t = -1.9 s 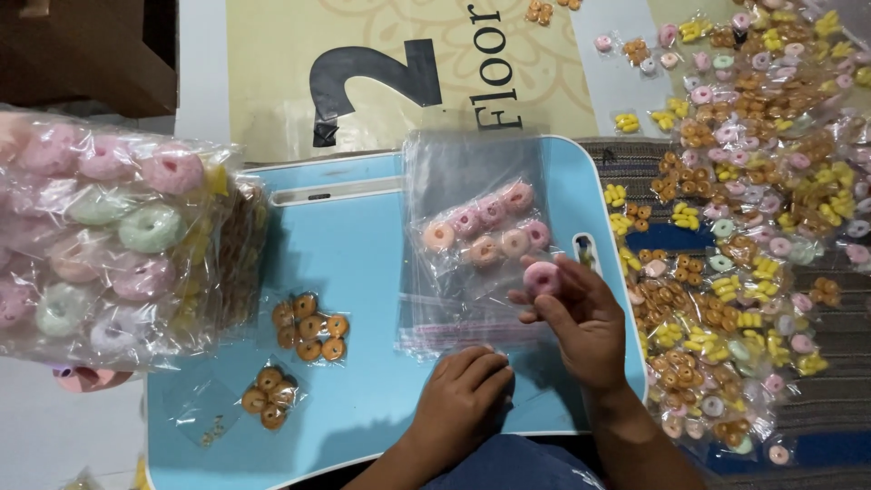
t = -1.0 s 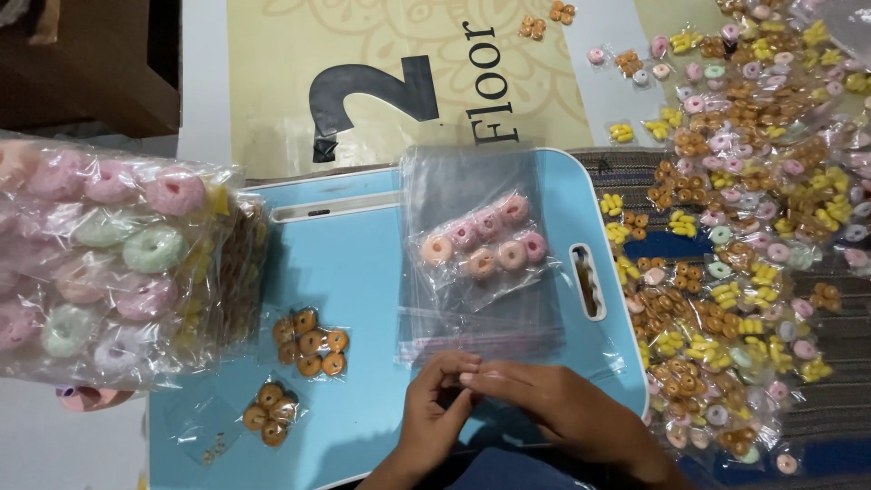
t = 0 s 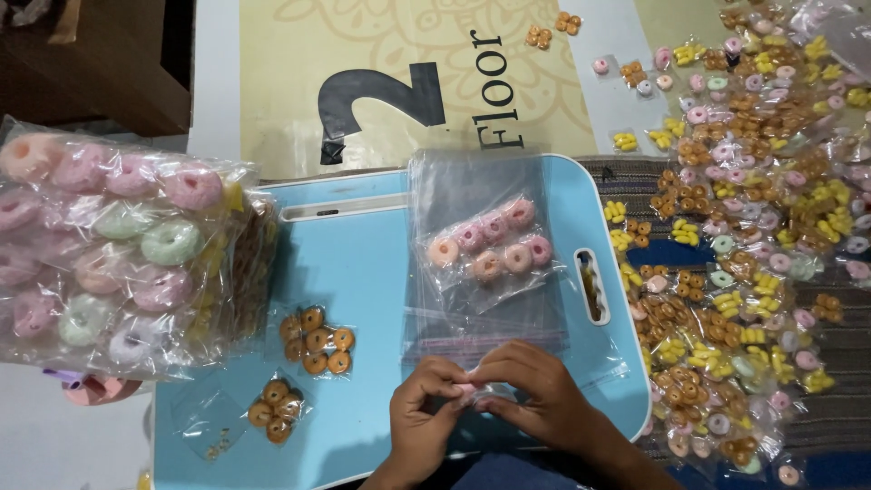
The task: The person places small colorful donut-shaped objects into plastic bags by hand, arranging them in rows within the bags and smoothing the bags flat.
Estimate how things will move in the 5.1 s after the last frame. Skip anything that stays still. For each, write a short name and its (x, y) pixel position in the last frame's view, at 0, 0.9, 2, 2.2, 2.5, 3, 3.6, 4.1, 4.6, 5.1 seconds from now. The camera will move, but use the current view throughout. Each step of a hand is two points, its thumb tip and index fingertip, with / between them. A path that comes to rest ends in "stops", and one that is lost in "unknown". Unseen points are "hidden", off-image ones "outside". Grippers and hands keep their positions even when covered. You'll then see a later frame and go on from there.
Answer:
wrapped pink donut: (465, 389) (488, 409) (495, 459) (497, 470) (547, 463) (565, 446) (548, 423) (538, 393) (513, 321) (489, 314)
left hand: (472, 399)/(458, 402) (498, 407)/(489, 386) (509, 390)/(510, 373) (516, 385)/(508, 380) (513, 385)/(514, 374) (511, 406)/(520, 376) (508, 406)/(518, 383) (512, 393)/(514, 385) (517, 401)/(517, 396) (486, 321)/(475, 280)
right hand: (476, 407)/(473, 383) (511, 410)/(502, 404) (539, 476)/(523, 461) (514, 479)/(513, 475) (548, 447)/(538, 454) (573, 449)/(559, 433) (556, 427)/(542, 410) (553, 398)/(540, 375) (536, 344)/(529, 310) (515, 341)/(507, 313)

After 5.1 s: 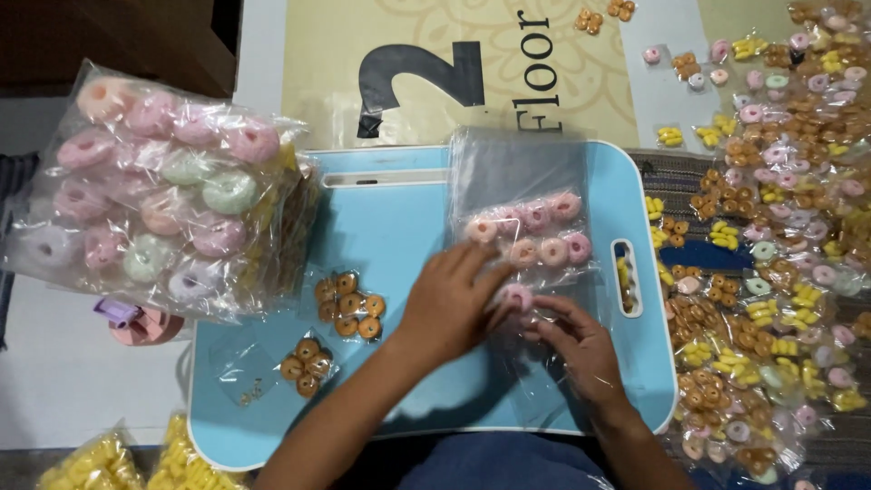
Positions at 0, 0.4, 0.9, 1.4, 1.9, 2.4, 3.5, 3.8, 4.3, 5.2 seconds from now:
wrapped pink donut: (516, 298) (498, 263) (488, 260) (526, 320) (509, 276) (490, 257) hidden hidden hidden (486, 273)
left hand: (517, 303)/(510, 261) (486, 268)/(476, 218) (483, 268)/(483, 220) (485, 266)/(483, 220) (485, 265)/(484, 221) (486, 266)/(487, 223) (493, 285)/(516, 245) (493, 287)/(517, 245) (557, 321)/(573, 248) (519, 402)/(536, 313)
right hand: (541, 327)/(534, 299) (531, 310)/(523, 272) (522, 302)/(515, 271) (567, 337)/(555, 326) (531, 317)/(526, 287) (495, 306)/(493, 269) (510, 305)/(522, 257) (521, 319)/(540, 266) (530, 324)/(566, 277) (522, 344)/(517, 294)

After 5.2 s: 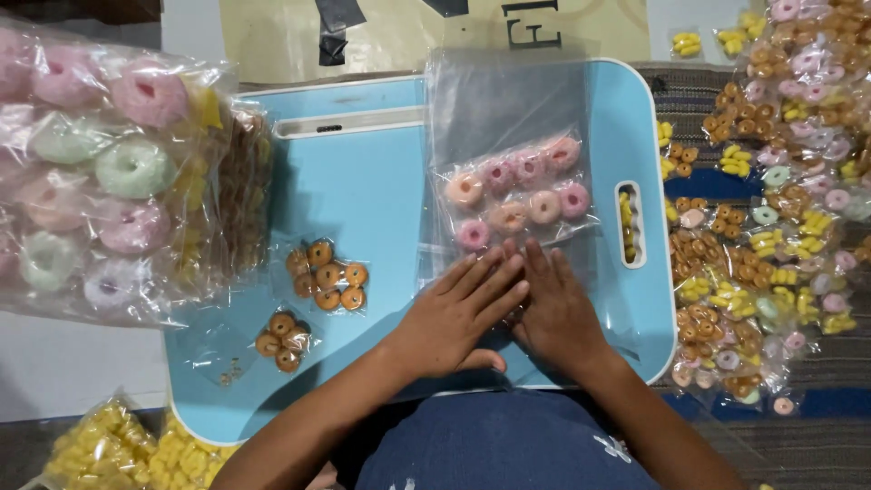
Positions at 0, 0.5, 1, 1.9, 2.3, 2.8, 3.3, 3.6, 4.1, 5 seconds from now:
clear plastic bag with rows of donuts: (525, 245) (522, 254) (520, 257) stops
left hand: (507, 379)/(526, 282) (500, 379)/(529, 294) (501, 377)/(527, 298) (504, 379)/(526, 304) stops
right hand: (511, 310)/(506, 258) (496, 318)/(501, 264) (486, 324)/(496, 264) (495, 326)/(498, 269) (496, 330)/(499, 268) (493, 331)/(496, 272) (492, 330)/(495, 271) (489, 330)/(495, 269) stops

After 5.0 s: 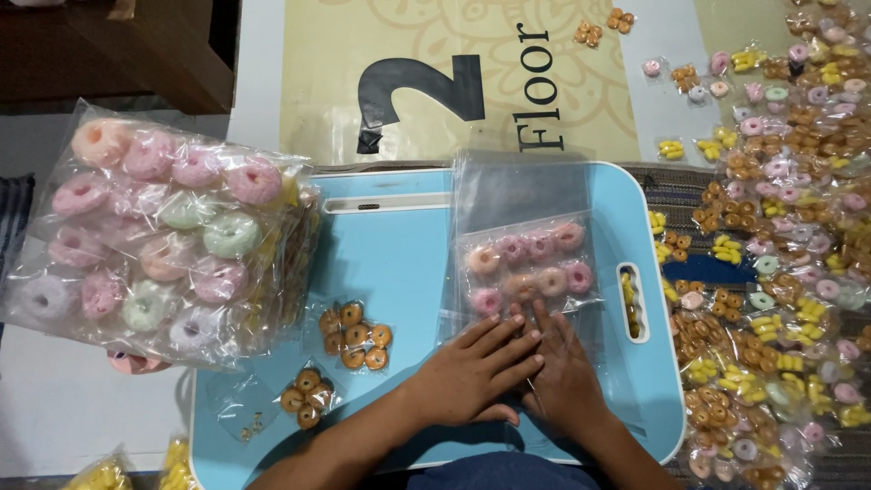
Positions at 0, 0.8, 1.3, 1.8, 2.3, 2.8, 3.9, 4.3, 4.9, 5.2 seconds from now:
stack of empty clear plastic bags: (521, 255) (521, 255) (521, 255) (521, 255) (515, 253) (518, 262) (522, 264) (524, 265) (533, 280) (535, 278)
left hand: (518, 422)/(539, 353) (510, 415)/(537, 334) (519, 417)/(548, 336) (526, 334)/(541, 259) (505, 152)/(490, 115) (486, 169)/(478, 163) (490, 166)/(484, 136) (484, 170)/(486, 153) (497, 177)/(491, 165) (512, 205)/(510, 168)
right hand: (503, 378)/(509, 320) (515, 374)/(514, 319) (515, 360)/(514, 313) (491, 385)/(508, 344) (495, 390)/(499, 333) (493, 392)/(497, 333) (493, 387)/(493, 329) (493, 386)/(493, 330) (489, 375)/(488, 319) (495, 386)/(493, 330)

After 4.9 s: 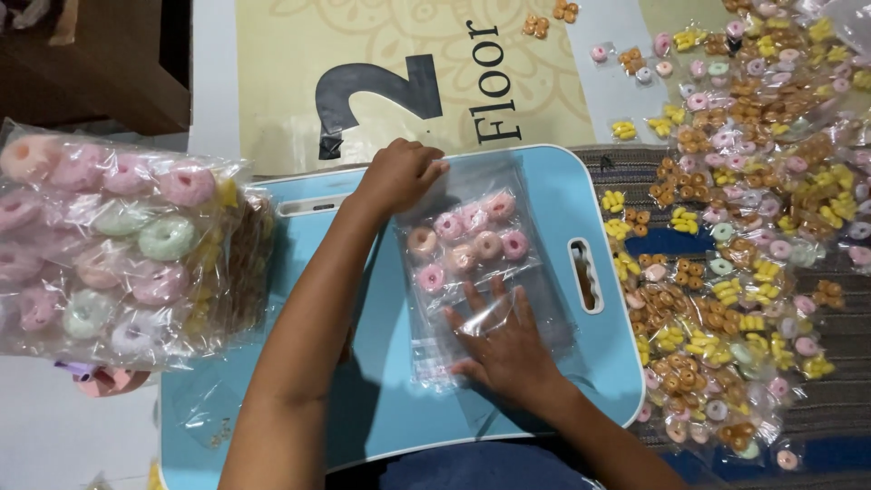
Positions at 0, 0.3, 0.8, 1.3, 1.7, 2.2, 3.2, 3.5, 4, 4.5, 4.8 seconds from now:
left hand: (441, 168)/(437, 157) (457, 193)/(453, 157) (399, 187)/(419, 168) (436, 268)/(441, 222) (489, 429)/(508, 348) (500, 427)/(516, 361) (503, 430)/(519, 382) (497, 414)/(514, 370) (492, 425)/(512, 382) (499, 423)/(512, 385) (506, 419)/(515, 375)
right hand: (453, 365)/(446, 309) (458, 374)/(450, 319) (497, 401)/(495, 348) (670, 293)/(665, 292) (603, 321)/(625, 290) (602, 321)/(627, 291) unknown

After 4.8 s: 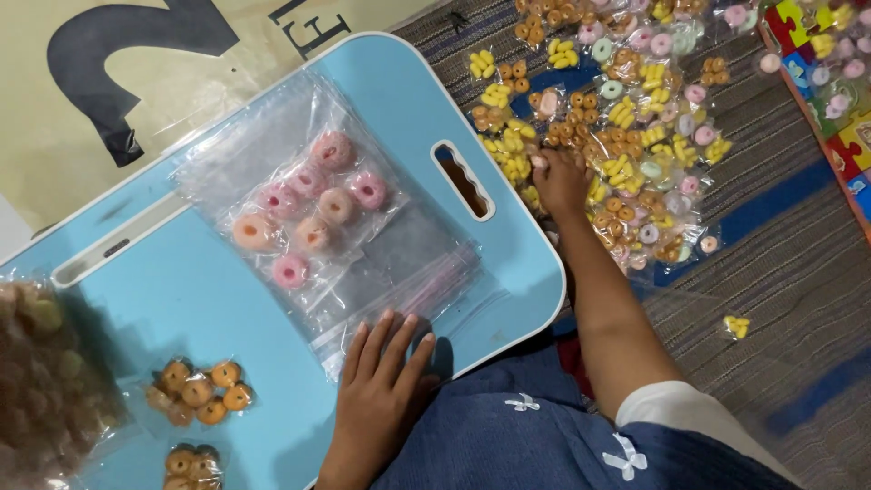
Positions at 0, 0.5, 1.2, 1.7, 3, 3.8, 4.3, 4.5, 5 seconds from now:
wrapped peach donut: (539, 162) (553, 145) (421, 295) (406, 224) (403, 232) stops
left hand: (438, 378)/(429, 333) (414, 357)/(406, 318) (395, 353)/(391, 331) (380, 357)/(400, 333) (386, 364)/(393, 328) (373, 352)/(330, 272) (360, 331)/(326, 240) (365, 329)/(332, 239) (364, 316)/(341, 241)
right hand: (541, 169)/(547, 153) (566, 148)/(561, 125) (447, 366)/(413, 328) (414, 297)/(401, 239) (380, 316)/(348, 281) (371, 331)/(345, 278) (343, 355)/(349, 289) (357, 335)/(355, 292) (365, 356)/(355, 293)

